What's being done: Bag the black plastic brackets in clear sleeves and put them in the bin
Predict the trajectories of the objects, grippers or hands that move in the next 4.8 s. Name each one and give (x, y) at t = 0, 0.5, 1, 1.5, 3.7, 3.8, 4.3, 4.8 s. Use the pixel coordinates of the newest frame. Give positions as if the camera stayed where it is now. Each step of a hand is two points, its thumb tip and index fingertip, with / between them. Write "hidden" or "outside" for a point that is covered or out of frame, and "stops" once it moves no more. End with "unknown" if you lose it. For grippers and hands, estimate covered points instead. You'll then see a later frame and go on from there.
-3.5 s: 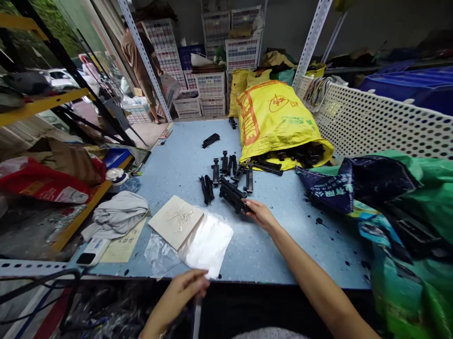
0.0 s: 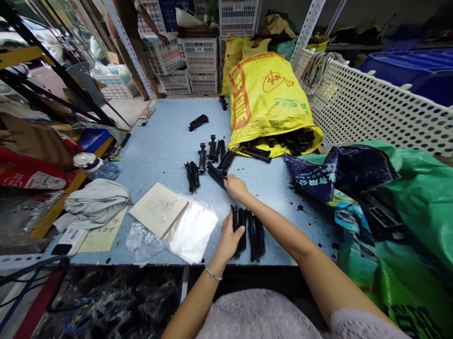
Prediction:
black plastic bracket: (239, 229) (253, 223) stops
black plastic bracket: (217, 176) (223, 221) (235, 206) (238, 207) (243, 232) stops
black plastic bracket: (226, 163) (226, 163) (226, 163) (226, 163) hidden hidden (229, 230) (229, 230)
black plastic bracket: (256, 153) (256, 153) (256, 153) (256, 153) (256, 153) (256, 153) (241, 170) (218, 204)
left hand: (240, 223)/(229, 210) (225, 211)/(230, 207) (219, 204)/(218, 198) (210, 217)/(231, 216) unknown
right hand: (225, 182)/(228, 182) (224, 199)/(228, 198) (239, 190)/(240, 204) (241, 185)/(242, 197) (221, 213)/(227, 224) (229, 192)/(231, 201) (247, 174)/(245, 176) (224, 181)/(228, 194)

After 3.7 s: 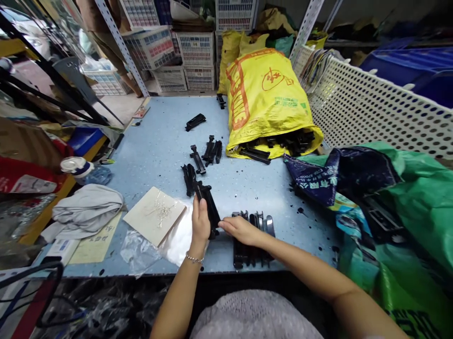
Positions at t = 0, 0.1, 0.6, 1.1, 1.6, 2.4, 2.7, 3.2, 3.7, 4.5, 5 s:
black plastic bracket: (256, 231) (256, 231) (256, 231) (256, 231) (261, 239) (267, 226) stops
black plastic bracket: (255, 154) (255, 154) (241, 172) (218, 211) (213, 229) (215, 242) (218, 237) (207, 234) (204, 232) (192, 265) (152, 331)
clear plastic sleeve: hidden hidden hidden hidden hidden hidden (186, 242) (189, 245) (187, 246) (188, 241) (144, 310)
right hand: (220, 220)/(227, 231) (228, 196)/(231, 205) (247, 177)/(244, 178) (223, 187)/(228, 199) (252, 233)/(252, 223) (221, 270)/(220, 237) (229, 259)/(225, 230) (217, 252)/(206, 244) (211, 249)/(204, 240) (209, 273)/(199, 266) (198, 303)/(189, 282)

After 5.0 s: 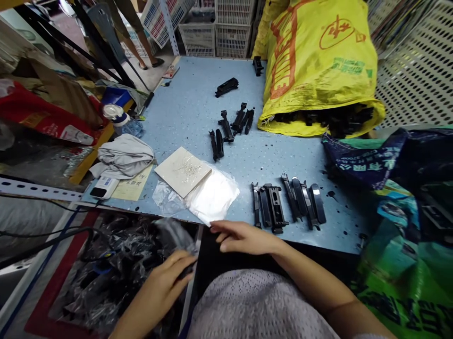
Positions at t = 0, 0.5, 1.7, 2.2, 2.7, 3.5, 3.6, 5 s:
black plastic bracket: (275, 207) (275, 207) (275, 207) (275, 207) (252, 198) (233, 186) (225, 186) hidden
black plastic bracket: (260, 206) (258, 208) (229, 213) hidden hidden hidden hidden hidden
right hand: (224, 244)/(215, 228) (261, 214)/(266, 211) (234, 215)/(226, 201) (256, 214)/(245, 208) (262, 191)/(255, 182) (241, 202)/(233, 199) (232, 198)/(228, 200) (292, 185)/(282, 187)

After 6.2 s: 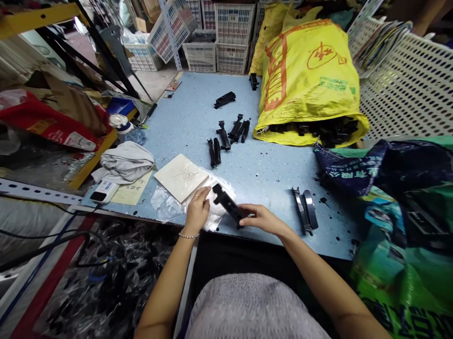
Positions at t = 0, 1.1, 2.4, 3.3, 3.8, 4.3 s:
black plastic bracket: (306, 210) (302, 215) (228, 190) (211, 195) (196, 224) hidden
right hand: (239, 221)/(234, 208) (304, 198)/(289, 197) (232, 201)/(222, 203) (220, 207)/(218, 206) (217, 233)/(205, 225) (235, 213)/(232, 210)

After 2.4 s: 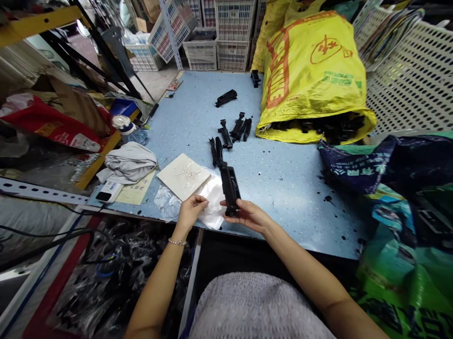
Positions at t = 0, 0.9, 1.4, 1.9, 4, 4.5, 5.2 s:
black plastic bracket: (229, 190) (214, 195) (201, 219) hidden hidden hidden hidden
black plastic bracket: (216, 151) (216, 151) (216, 151) (216, 151) (275, 164) (254, 180) (285, 202)
black plastic bracket: (226, 135) (226, 135) (226, 135) (226, 135) (226, 135) (226, 135) (235, 163)
left hand: (208, 201)/(206, 202) (214, 218)/(223, 199) (190, 233)/(190, 219) (119, 290)/(105, 297) (255, 189)/(268, 193) (263, 195)/(258, 175) (227, 158)/(232, 154)
right hand: (234, 200)/(224, 202) (223, 206)/(221, 205) (220, 232)/(207, 225) (238, 212)/(235, 209) (275, 170)/(276, 183) (252, 170)/(253, 177) (251, 165)/(253, 170)

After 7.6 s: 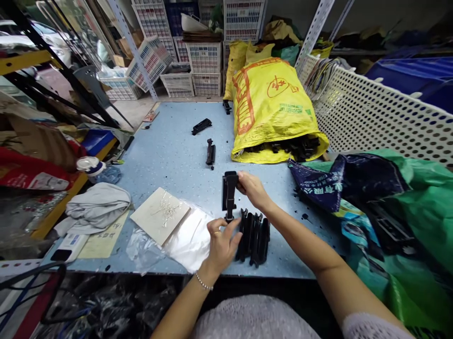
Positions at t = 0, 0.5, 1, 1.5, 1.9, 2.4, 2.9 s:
black plastic bracket: (229, 194) (219, 214) (220, 215) (240, 236) (240, 236) (240, 236) hidden
black plastic bracket: (210, 153) (210, 153) (210, 153) (209, 148) (202, 192) (215, 212) (228, 215)
left hand: (234, 226)/(234, 213) (227, 218)/(225, 201) (225, 207)/(224, 201) (224, 212)/(219, 202) (201, 185)/(204, 183) (214, 195)/(219, 193) (224, 200)/(226, 198)
right hand: (234, 180)/(238, 191) (232, 211)/(234, 222) (232, 196)/(232, 205) (203, 156)/(204, 154) (223, 190)/(223, 194) (223, 209)/(224, 209) (233, 235)/(238, 240)

